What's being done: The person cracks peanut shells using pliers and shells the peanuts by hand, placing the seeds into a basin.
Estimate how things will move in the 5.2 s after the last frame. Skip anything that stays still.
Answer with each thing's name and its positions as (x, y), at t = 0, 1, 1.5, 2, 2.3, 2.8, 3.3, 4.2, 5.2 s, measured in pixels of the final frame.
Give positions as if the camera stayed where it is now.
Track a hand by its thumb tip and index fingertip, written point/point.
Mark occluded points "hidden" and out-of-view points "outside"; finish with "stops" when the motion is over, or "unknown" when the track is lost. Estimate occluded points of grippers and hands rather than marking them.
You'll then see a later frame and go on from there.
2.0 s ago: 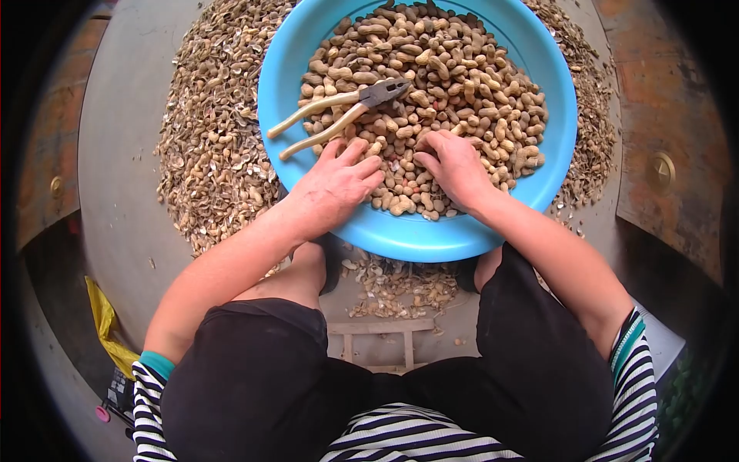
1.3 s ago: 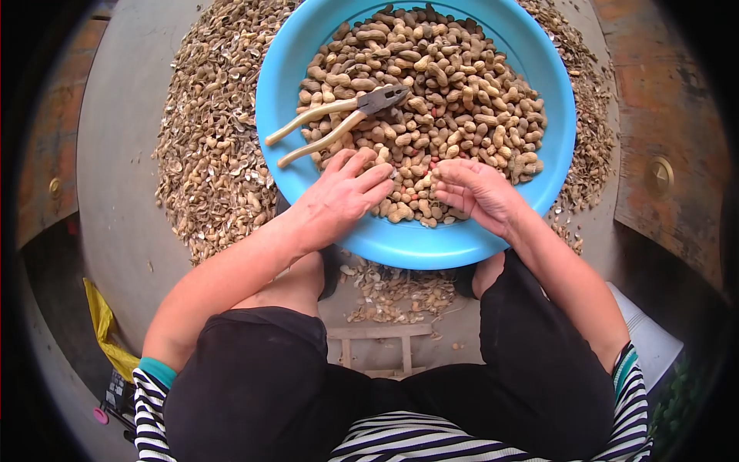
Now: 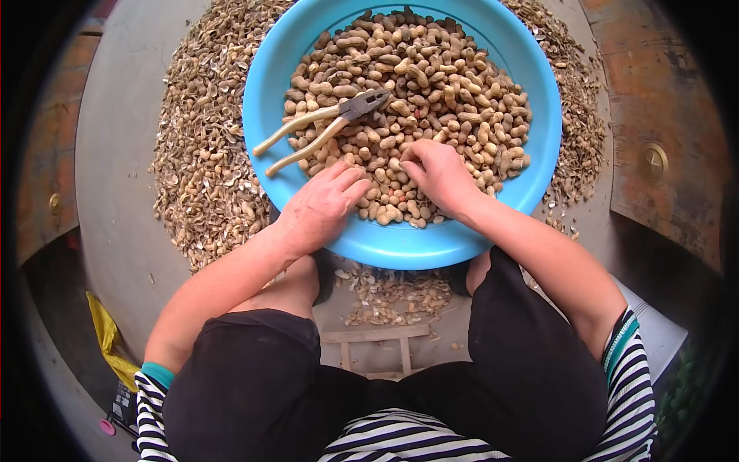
peanut pod: hidden (380, 178) (380, 171) (385, 162) (383, 152) (385, 150) (382, 161) (368, 173) (384, 175)
left hand: (351, 200)/(366, 187) (379, 191)/(388, 174) (382, 179)/(358, 194) (388, 173)/(384, 171) (386, 163)/(377, 177) (385, 150)/(388, 176) (377, 154)/(382, 180) (357, 144)/(371, 169) (380, 161)/(387, 174)
right hand: (408, 166)/(413, 155) (395, 176)/(381, 185) (391, 172)/(371, 190) (401, 158)/(378, 170) (396, 159)/(376, 168) (397, 152)/(381, 156) (389, 166)/(374, 169) (383, 169)/(369, 171) (394, 176)/(384, 186)

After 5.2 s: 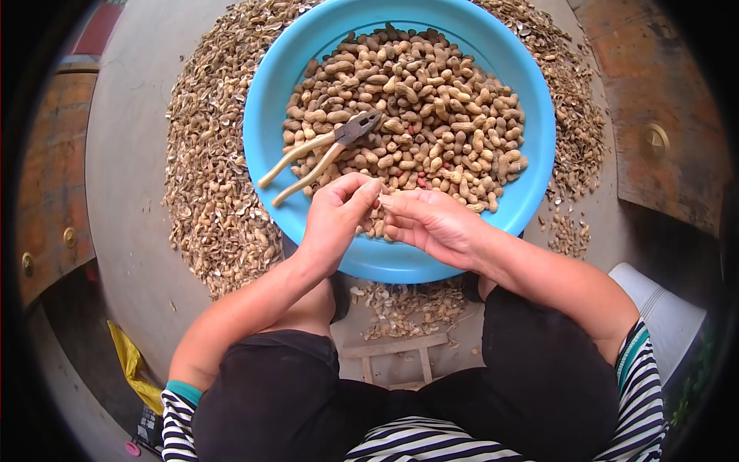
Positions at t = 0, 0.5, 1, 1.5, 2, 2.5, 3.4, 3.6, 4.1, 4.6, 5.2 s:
pliers with cream handles: (330, 142) (330, 142) (330, 142) (330, 142) (330, 142) (330, 142) (330, 142) (330, 142) (310, 133) (285, 138) (359, 196)
peanut pod: (381, 196) (417, 177) hidden hidden hidden hidden hidden hidden hidden hidden hidden
pale peanut pod: hidden hidden hidden hidden (385, 197) (388, 204) (424, 187) hidden hidden hidden hidden
peanut pod: hidden hidden hidden hidden hidden hidden hidden hidden hidden (391, 162) (415, 148)
left hand: (376, 183)/(385, 194) (368, 190)/(379, 193) (340, 182)/(352, 181) (334, 185)/(344, 185) (369, 208)/(371, 199) (379, 210)/(381, 209) (315, 176)/(323, 145) (312, 174)/(316, 151) (303, 170)/(306, 154) (299, 190)/(305, 169) (323, 237)/(356, 195)
right hand: (389, 196)/(382, 207) (419, 176)/(419, 187) (401, 242)/(395, 229) (397, 202)/(384, 191) (392, 199)/(389, 192) (391, 210)/(389, 200) (419, 195)/(417, 187) (421, 195)/(420, 184) (411, 169)/(407, 153) (392, 169)/(391, 165) (424, 154)/(409, 142)

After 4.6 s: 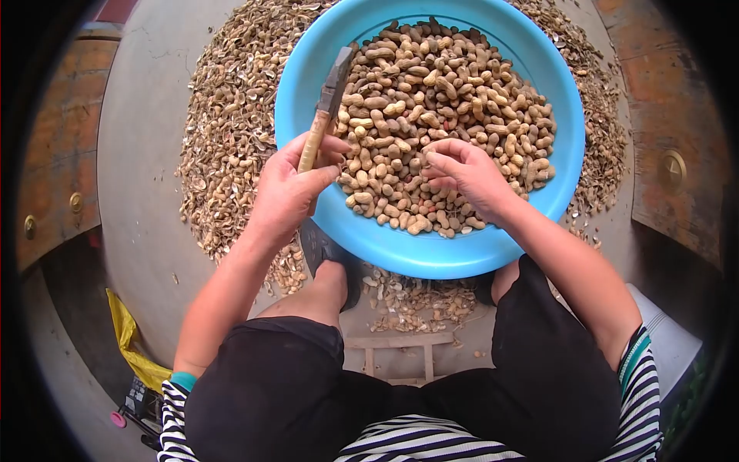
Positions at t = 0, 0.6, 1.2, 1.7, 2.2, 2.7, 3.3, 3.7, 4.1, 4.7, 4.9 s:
pliers with cream handles: (323, 115) (394, 184) (395, 191) (402, 196) (398, 192) (357, 148) stops
peanut pod: (426, 155) (454, 144) (458, 150) (461, 157) (465, 162) (460, 165) (420, 184) (417, 190) stops
left hand: (335, 171)/(342, 150) (352, 222)/(391, 183) (363, 218)/(388, 194) (368, 222)/(390, 211) (364, 230)/(390, 214) (330, 183)/(339, 159) (424, 195)/(414, 191) (416, 186)/(418, 196) (410, 189)/(412, 203) (406, 181)/(412, 193) (384, 162)/(394, 174)
right hand: (427, 162)/(425, 157) (464, 150)/(448, 136) (465, 157)/(451, 144) (464, 160)/(450, 152) (471, 159)/(454, 156) (472, 163)/(453, 153) (434, 182)/(414, 181) (424, 183)/(409, 187) (422, 191)/(404, 194) (426, 190)/(406, 181) (428, 188)/(408, 176)

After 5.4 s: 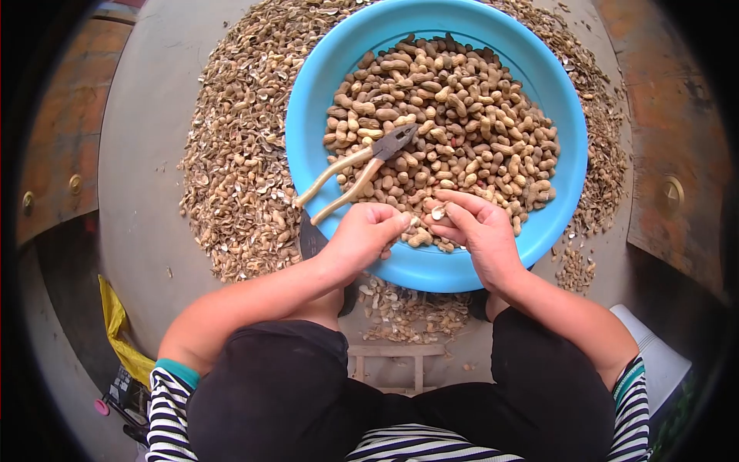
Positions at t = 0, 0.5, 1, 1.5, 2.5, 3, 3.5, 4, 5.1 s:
peanut pod: (439, 213) (430, 289) hidden hidden hidden hidden hidden hidden hidden
peanut pod: hidden hidden hidden (465, 169) (427, 209) (421, 220) (421, 208) (422, 214) (435, 208)
left hand: (407, 212)/(403, 230) (391, 282)/(390, 277) (381, 303)/(397, 288) (404, 219)/(419, 197) (422, 216)/(425, 203) (414, 225)/(420, 212) (413, 211)/(419, 202) (415, 215)/(425, 202) (431, 227)/(425, 207)
right hand: (451, 202)/(437, 192) (431, 281)/(423, 275) (500, 171)/(499, 166) (479, 179)/(471, 178) (436, 221)/(425, 208) (437, 218)/(417, 215) (441, 216)/(424, 210) (436, 220)/(424, 217) (445, 213)/(440, 200)

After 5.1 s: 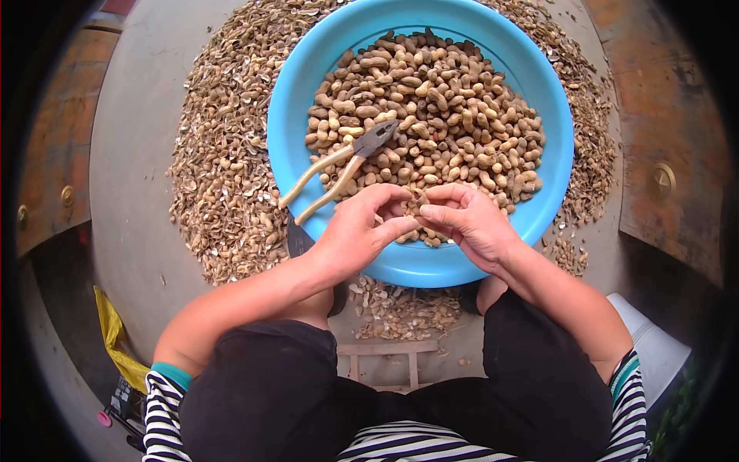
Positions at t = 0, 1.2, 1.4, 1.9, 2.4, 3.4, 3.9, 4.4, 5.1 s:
peanut pod: (417, 202) (418, 206) (417, 205) (411, 207) (403, 212) (414, 207) (408, 202) (409, 201) (403, 214)
left hand: (413, 222)/(407, 202) (410, 216)/(419, 202) (410, 212)/(418, 200) (405, 208)/(410, 205) (398, 202)/(403, 213) (411, 207)/(411, 210) (401, 193)/(408, 201) (407, 194)/(409, 205) (390, 180)/(404, 196)
right hand: (427, 207)/(423, 195) (434, 193)/(404, 198) (434, 193)/(407, 197) (426, 199)/(403, 198) (416, 205)/(394, 204) (427, 203)/(410, 211) (419, 203)/(402, 212) (417, 203)/(404, 216) (412, 217)/(395, 214)

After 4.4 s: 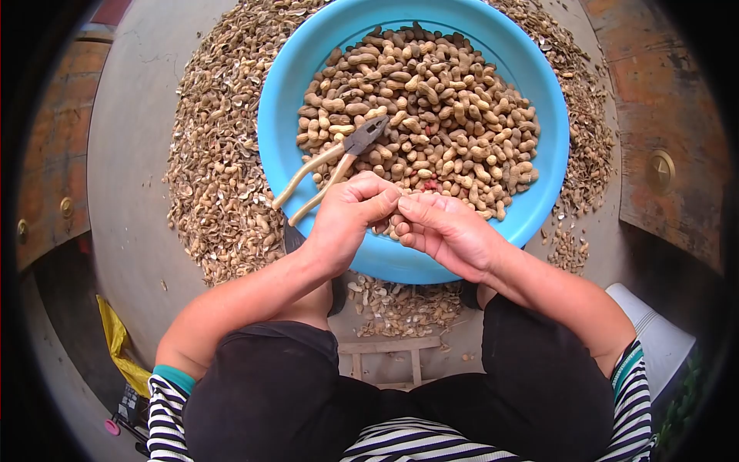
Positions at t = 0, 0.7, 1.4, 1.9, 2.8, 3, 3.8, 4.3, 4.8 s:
peanut pod: (401, 198) (395, 210) (413, 216) (412, 242) hidden hidden hidden hidden hidden
left hand: (398, 191)/(401, 201) (380, 177)/(396, 193) (405, 220)/(408, 205) (396, 293)/(402, 284) (382, 293)/(399, 285) (379, 291)/(397, 283) (383, 288)/(396, 280) stops
right hand: (409, 199)/(396, 213) (404, 213)/(388, 211) (429, 190)/(404, 191) (423, 238)/(405, 238) (415, 206)/(398, 193) (434, 188)/(429, 175) (457, 174)/(457, 162) (435, 209)/(429, 200) (442, 200)/(440, 193)

